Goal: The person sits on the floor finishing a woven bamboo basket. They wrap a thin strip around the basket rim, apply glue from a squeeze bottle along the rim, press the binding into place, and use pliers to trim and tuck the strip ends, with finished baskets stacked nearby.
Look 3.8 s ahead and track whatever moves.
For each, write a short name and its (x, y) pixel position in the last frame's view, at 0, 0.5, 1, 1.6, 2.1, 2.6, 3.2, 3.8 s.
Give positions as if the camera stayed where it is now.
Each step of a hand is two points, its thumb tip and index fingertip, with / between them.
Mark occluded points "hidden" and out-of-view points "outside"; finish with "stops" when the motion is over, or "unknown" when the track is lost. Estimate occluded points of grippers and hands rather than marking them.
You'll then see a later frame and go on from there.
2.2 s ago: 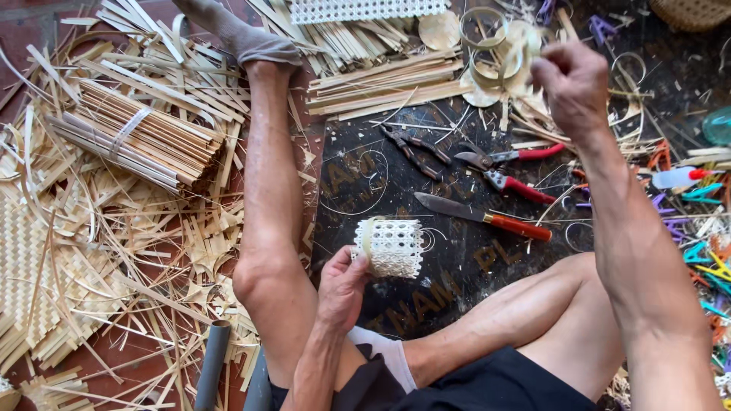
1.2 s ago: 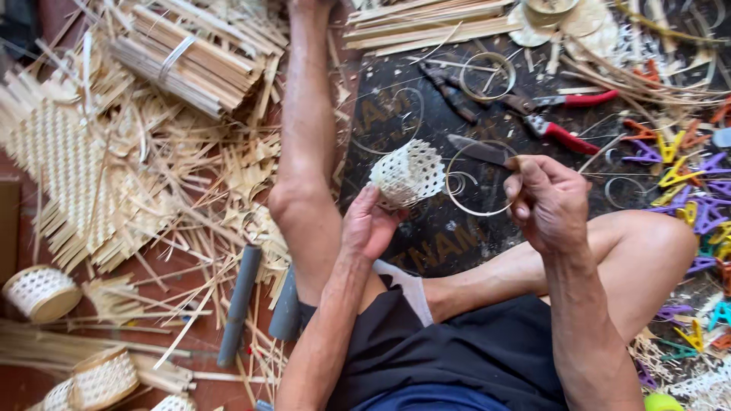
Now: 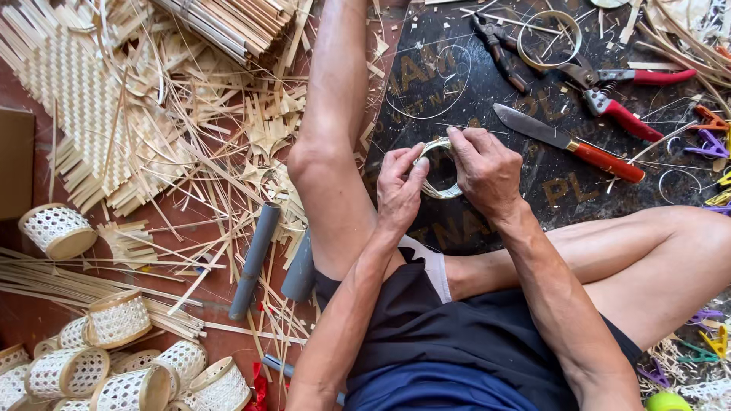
woven bamboo basket cylinder: (441, 169) (449, 182) (452, 187) (453, 181) (455, 184) (455, 182) (443, 190) (439, 272)
thin bamboo ring: (441, 168) (449, 181) (451, 186) (453, 181) (455, 184) (455, 182) (443, 189) (434, 257)
left hand: (426, 165)/(422, 147) (424, 166)/(426, 170) (415, 200)/(421, 158) (417, 194)/(421, 170) (420, 182)/(428, 173) (419, 181)/(421, 167) (428, 193)/(437, 181) (406, 247)/(422, 225)
right hand: (453, 147)/(451, 130) (454, 150)/(455, 147) (484, 212)/(490, 180) (508, 191)/(514, 177) (490, 185)/(480, 180) (495, 180)/(486, 176) (495, 179)/(499, 174) (466, 318)/(461, 215)

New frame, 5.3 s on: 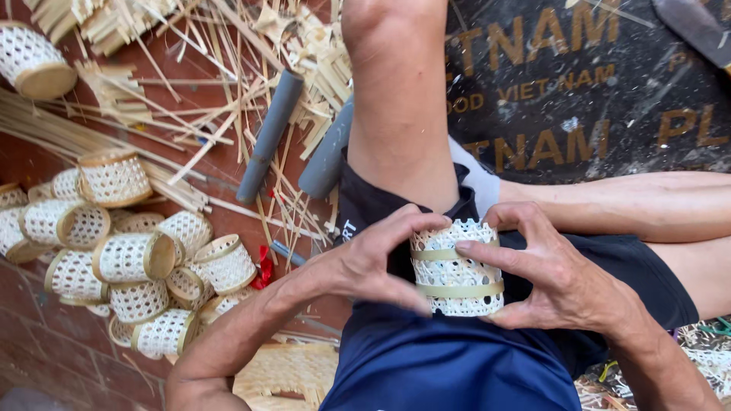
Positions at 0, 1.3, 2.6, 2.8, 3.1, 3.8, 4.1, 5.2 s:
woven bamboo basket cylinder: (458, 268) (479, 177) (534, 149) (546, 158) (536, 147) (547, 122) (550, 123) (544, 106)
thin bamboo ring: (456, 255) (453, 163) (530, 145) (551, 157) (525, 145) (547, 129) (551, 128) (542, 109)
left hand: (427, 305)/(449, 220) (422, 178)/(453, 175) (494, 180)/(505, 168) (514, 194)/(523, 181) (521, 204)/(526, 187) (526, 166)/(518, 158) (525, 166)/(521, 158) (541, 155)/(534, 145)
right hand: (488, 309)/(462, 243) (570, 200)/(574, 187) (604, 203)/(671, 152) (539, 208)/(611, 134) (571, 189)/(615, 139) (587, 103)/(578, 96) (581, 94)/(573, 83) (571, 122)/(574, 122)

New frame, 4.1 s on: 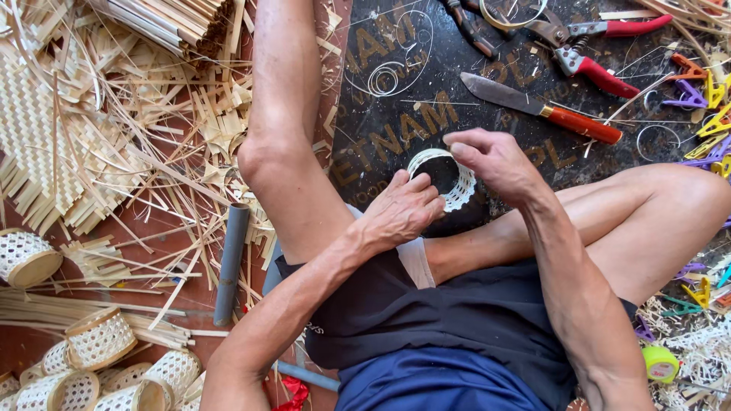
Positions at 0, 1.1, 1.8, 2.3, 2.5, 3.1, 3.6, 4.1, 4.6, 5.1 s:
woven bamboo basket cylinder: (441, 179) (431, 170) (429, 169) (431, 169) (430, 168) (432, 168) (432, 169) (432, 172) (436, 174) (443, 171)
thin bamboo ring: (443, 183) (431, 172) (429, 172) (431, 171) (430, 170) (432, 170) (432, 171) (433, 175) hidden hidden
left hand: (437, 216)/(432, 211) (444, 204)/(436, 199) (402, 170)/(400, 153) (399, 165)/(403, 159) (399, 168)/(403, 161) (404, 182)/(399, 168) (406, 181)/(403, 169) (404, 160)/(410, 132) (418, 149)/(417, 142) (424, 151)/(421, 156)
right hand: (451, 154)/(445, 148) (454, 175)/(459, 173) (456, 152)/(454, 150) (455, 152)/(454, 148) (456, 154)/(456, 148) (458, 179)/(460, 164) (456, 179)/(457, 163) (434, 160)/(445, 116) (433, 154)/(457, 139) (455, 140)/(456, 137)

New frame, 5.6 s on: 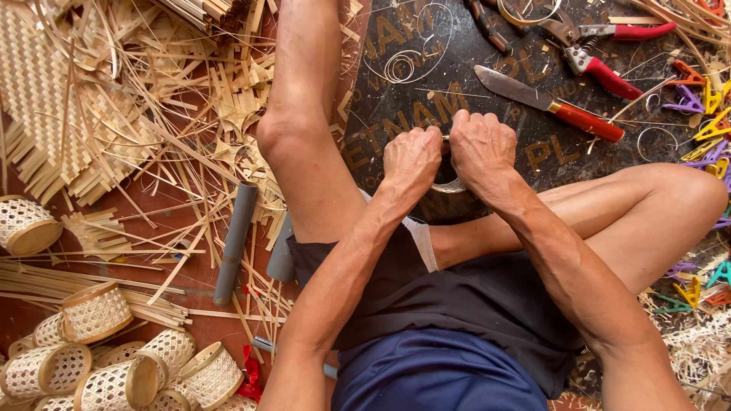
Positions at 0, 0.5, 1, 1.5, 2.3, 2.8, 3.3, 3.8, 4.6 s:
woven bamboo basket cylinder: (448, 166) (447, 162) (447, 169) (455, 169) (452, 174) (451, 170) (449, 171) (473, 176) (446, 166)
left hand: (430, 142)/(429, 145) (430, 141)/(429, 147) (432, 147)/(430, 152) (430, 153)/(428, 161) (428, 156)/(423, 158) (431, 152)/(427, 157) (438, 157)/(425, 147) (427, 159)/(433, 153) (425, 142)/(423, 143)
right hand: (463, 137)/(466, 129) (457, 134)/(459, 133) (453, 132)/(457, 133) (478, 157)/(482, 146) (464, 181)/(487, 152) (464, 168)/(480, 137) (469, 154)/(475, 144) (473, 150)/(469, 140) (455, 147)/(464, 142)

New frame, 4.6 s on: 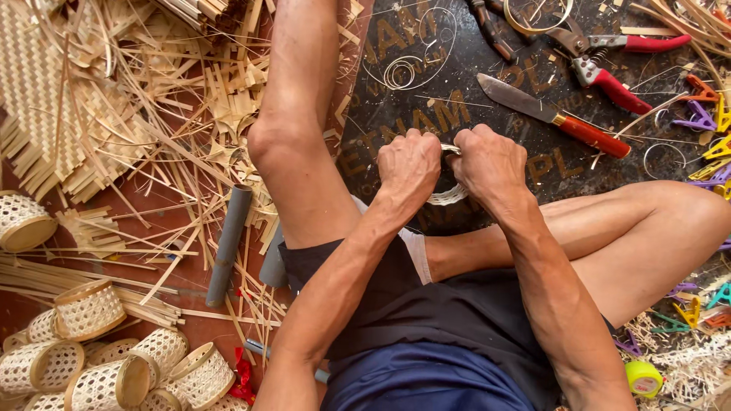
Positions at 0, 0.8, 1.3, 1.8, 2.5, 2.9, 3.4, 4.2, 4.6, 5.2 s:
woven bamboo basket cylinder: (447, 175) (446, 174) (446, 182) (476, 198) (452, 161) (453, 162) (455, 164) (458, 172) (459, 186) (465, 167)
thin bamboo ring: hidden hidden (446, 182) (516, 202) (454, 162) (455, 163) (457, 164) (461, 175) (463, 191) (470, 170)
left hand: (425, 149)/(424, 150) (432, 148)/(431, 153) (422, 184)/(417, 170) (412, 175)/(427, 173) (421, 160)/(420, 155) (420, 163)/(421, 159) (427, 174)/(422, 159) (425, 151)/(424, 147) (431, 160)/(429, 150) (399, 153)/(399, 135)
right hand: (456, 155)/(465, 150) (450, 147)/(458, 147) (468, 184)/(471, 171) (485, 186)/(479, 169) (477, 168)/(479, 162) (478, 166)/(482, 163) (472, 174)/(480, 164) (472, 148)/(469, 147) (461, 204)/(459, 198) (691, 15)/(682, 25)

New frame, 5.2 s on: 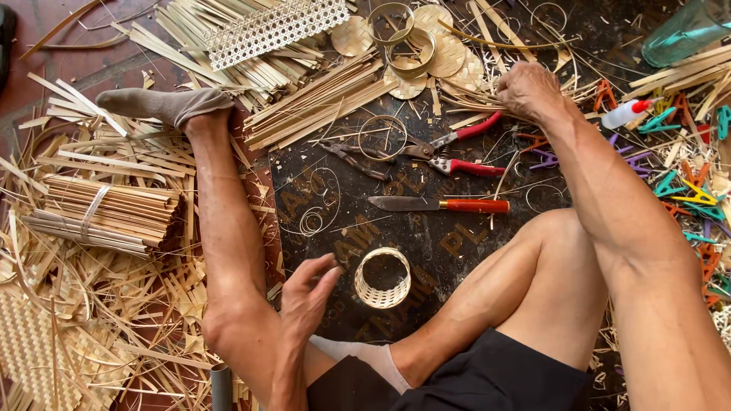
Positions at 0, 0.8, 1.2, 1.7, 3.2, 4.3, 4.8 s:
dark-handled pliers: (354, 158) (354, 158) (349, 144) (360, 172) (393, 345) (439, 298) (417, 319)
thin curved bamboo strip: hidden (295, 274) (301, 240) (305, 244) (302, 347) (352, 309) (294, 297)
left hand: (335, 271)/(332, 256) (255, 266)/(267, 249) (299, 249)/(309, 236) (306, 255)/(307, 240) (363, 351)/(359, 347) (262, 341)/(263, 316) (292, 308)/(298, 291)
right hand: (493, 91)/(492, 98) (355, 178)/(352, 169) (358, 172)/(365, 132) (376, 201)/(361, 183) (397, 367)/(389, 360) (429, 309)/(428, 290) (427, 337)/(411, 296)

